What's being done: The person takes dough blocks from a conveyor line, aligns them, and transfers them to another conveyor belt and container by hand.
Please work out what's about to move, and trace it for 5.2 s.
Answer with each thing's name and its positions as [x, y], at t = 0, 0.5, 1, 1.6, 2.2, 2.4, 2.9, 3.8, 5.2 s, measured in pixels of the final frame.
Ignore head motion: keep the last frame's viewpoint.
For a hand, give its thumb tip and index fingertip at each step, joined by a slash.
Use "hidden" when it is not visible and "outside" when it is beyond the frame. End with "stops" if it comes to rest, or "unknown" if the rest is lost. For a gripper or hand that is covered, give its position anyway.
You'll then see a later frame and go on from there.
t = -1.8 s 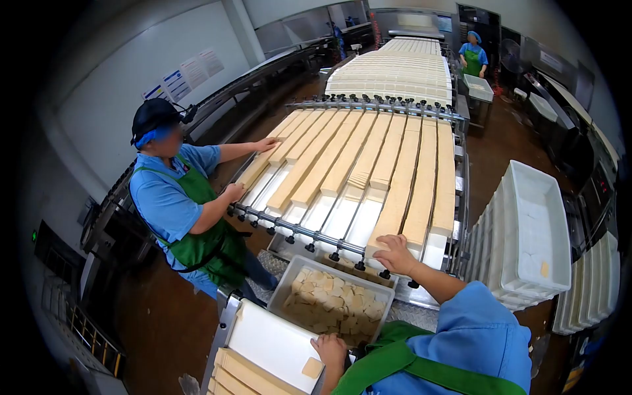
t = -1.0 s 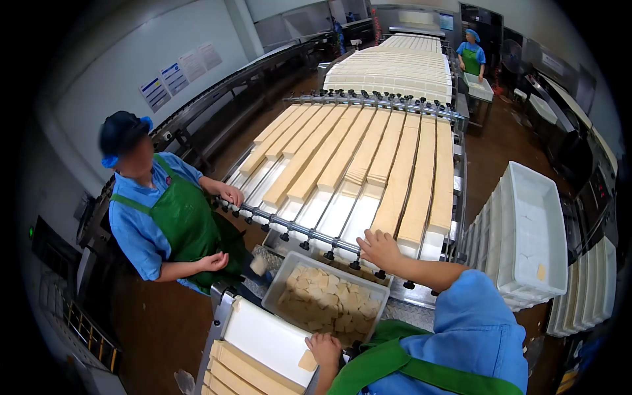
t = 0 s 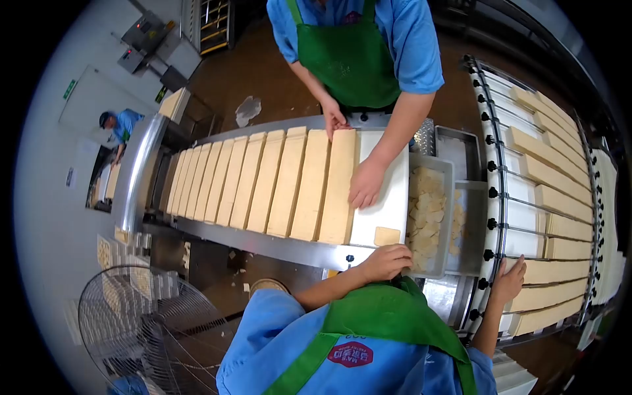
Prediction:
long beige dough block: [311, 186] [312, 182] [311, 177] [333, 180] [478, 216] [518, 242] [535, 248] [557, 246] [539, 240]
long beige dough block: [266, 182] [266, 182] [266, 182] [266, 182] [266, 182] [266, 182] [266, 182] [266, 182] [293, 181]
left hand: [400, 265]/[409, 264] [308, 240]/[295, 229] [326, 237]/[300, 226] [330, 240]/[309, 220] [415, 230]/[417, 197] [479, 247]/[494, 213] [501, 256]/[514, 225] [462, 239]/[470, 223] [294, 227]/[268, 218]
right hand: [507, 260]/[524, 256] [508, 261]/[525, 258] [340, 188]/[343, 170] [341, 147]/[360, 133] [500, 208]/[519, 220] [537, 239]/[539, 250] [549, 243]/[550, 248] [513, 241]/[512, 234] [446, 193]/[460, 179]

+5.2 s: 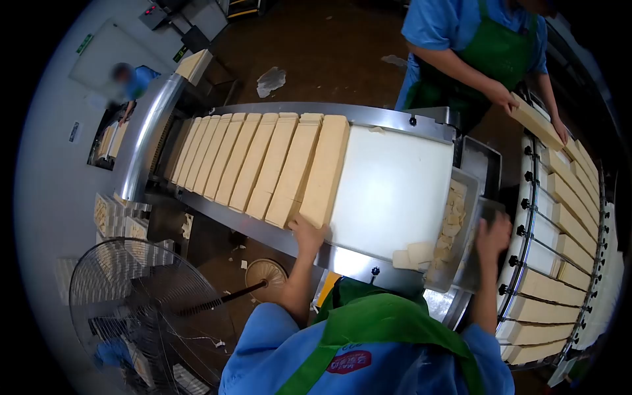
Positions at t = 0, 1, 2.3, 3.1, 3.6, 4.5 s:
long beige dough block: [325, 173] [388, 190] [533, 253] [540, 256] [553, 264] hidden
long beige dough block: [274, 166] [274, 166] [274, 166] [274, 166] [274, 166] [306, 161]
left hand: [323, 226]/[296, 213] [362, 237]/[344, 213] [527, 261]/[539, 244] [529, 259]/[542, 249] [487, 245]/[496, 233] [304, 199]/[276, 194]
right hand: [483, 223]/[499, 213] [397, 155]/[425, 144] [563, 263]/[561, 269] [558, 258]/[565, 260] [530, 251]/[534, 244] [389, 200]/[388, 199]

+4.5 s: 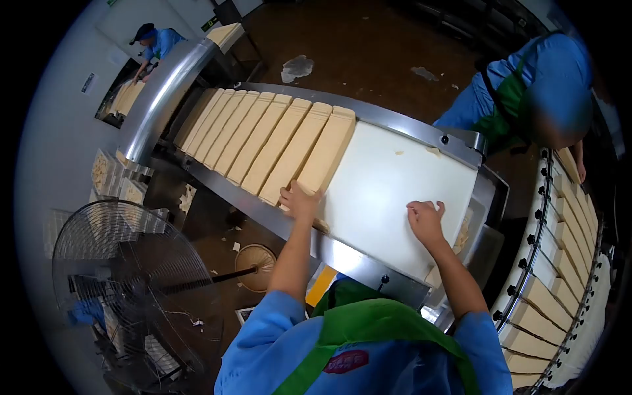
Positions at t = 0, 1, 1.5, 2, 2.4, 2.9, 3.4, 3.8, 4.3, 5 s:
long beige dough block: [327, 155] [355, 179] [429, 207] [541, 265] [552, 276] [565, 297] [562, 296] [558, 286] stops
left hand: [321, 193]/[293, 182] [339, 220]/[317, 203] [390, 237]/[377, 211] [513, 263]/[528, 238] [537, 260]/[552, 251] [541, 266]/[544, 260] [497, 253]/[501, 240] [444, 292]/[445, 289] [437, 297]/[438, 295] [433, 303]/[445, 297]
right hand: [410, 211]/[409, 209] [372, 146]/[398, 132] [450, 186]/[475, 186] [557, 268]/[557, 280] [556, 285]/[556, 290] [554, 266]/[559, 261] [537, 263]/[538, 261] [507, 284]/[508, 281] [504, 282]/[502, 279] [504, 282]/[501, 280]

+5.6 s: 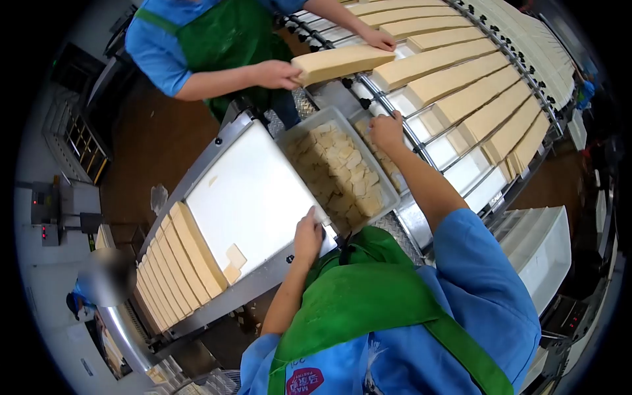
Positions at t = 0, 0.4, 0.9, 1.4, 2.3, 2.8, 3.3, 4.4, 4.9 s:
long beige dough block: [199, 248] [199, 248] [191, 249] [182, 251] [275, 174] [480, 210] [497, 194] [517, 163] [517, 163]
long beige dough block: [173, 269] [173, 269] [173, 269] [173, 269] [173, 269] [173, 269] [173, 269] [173, 269] [197, 250]
left hand: [318, 225]/[312, 207] [275, 235]/[265, 225] [227, 278]/[209, 288] [226, 272]/[208, 281] [276, 226]/[251, 211] [425, 244]/[443, 251] [448, 235]/[467, 236] [371, 196]/[367, 177] [226, 278]/[209, 289]
right hand: [375, 130]/[373, 130] [371, 126]/[371, 125] [270, 187]/[264, 175] [178, 225]/[174, 207] [302, 141]/[328, 121] [497, 179]/[503, 184] [511, 164]/[513, 165] [447, 134]/[459, 119] [340, 157]/[338, 141]

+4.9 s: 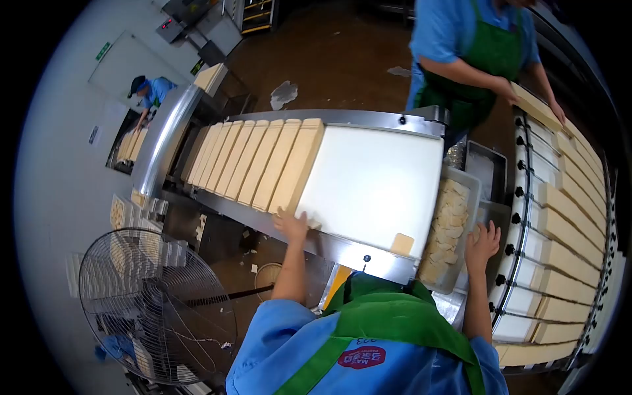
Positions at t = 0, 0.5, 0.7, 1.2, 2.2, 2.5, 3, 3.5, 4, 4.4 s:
long beige dough block: [297, 168] [307, 170] [309, 169] [317, 178] [501, 328] [510, 333] [521, 334] [536, 337] [536, 339] [538, 334]
left hand: [302, 213]/[279, 206] [296, 210]/[274, 198] [300, 206]/[274, 195] [305, 214]/[282, 197] [467, 333]/[495, 317] [479, 348]/[500, 333] [492, 342]/[511, 331] [492, 306]/[512, 291] [382, 221]/[370, 203] [430, 264]/[431, 243]
right hand: [472, 235]/[482, 224] [364, 180]/[371, 165] [322, 149]/[336, 132] [314, 141]/[331, 124] [529, 330]/[529, 337] [536, 326]/[534, 331] [540, 332]/[544, 335] [501, 333]/[505, 325] [497, 328]/[502, 325] [500, 328]/[504, 325]

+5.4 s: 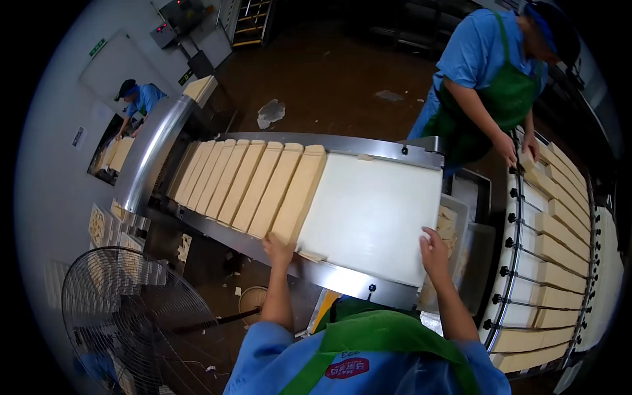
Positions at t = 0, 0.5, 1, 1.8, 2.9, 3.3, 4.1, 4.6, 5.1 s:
long beige dough block: [299, 196] [300, 189] [314, 195] [504, 298] [535, 322] [536, 322] [531, 320] [537, 321] [537, 321]
left hand: [291, 244]/[268, 232] [301, 238]/[279, 224] [311, 242]/[289, 226] [470, 303]/[486, 278] [506, 326]/[520, 314] [483, 300]/[500, 282] [430, 294]/[431, 292] stops
right hand: [422, 240]/[423, 233] [322, 178]/[331, 161] [320, 168]/[338, 153] [529, 298]/[533, 309] [535, 313]/[544, 311] [508, 322]/[510, 317] [502, 319]/[509, 316] [511, 312]/[523, 308] [511, 309]/[526, 311]

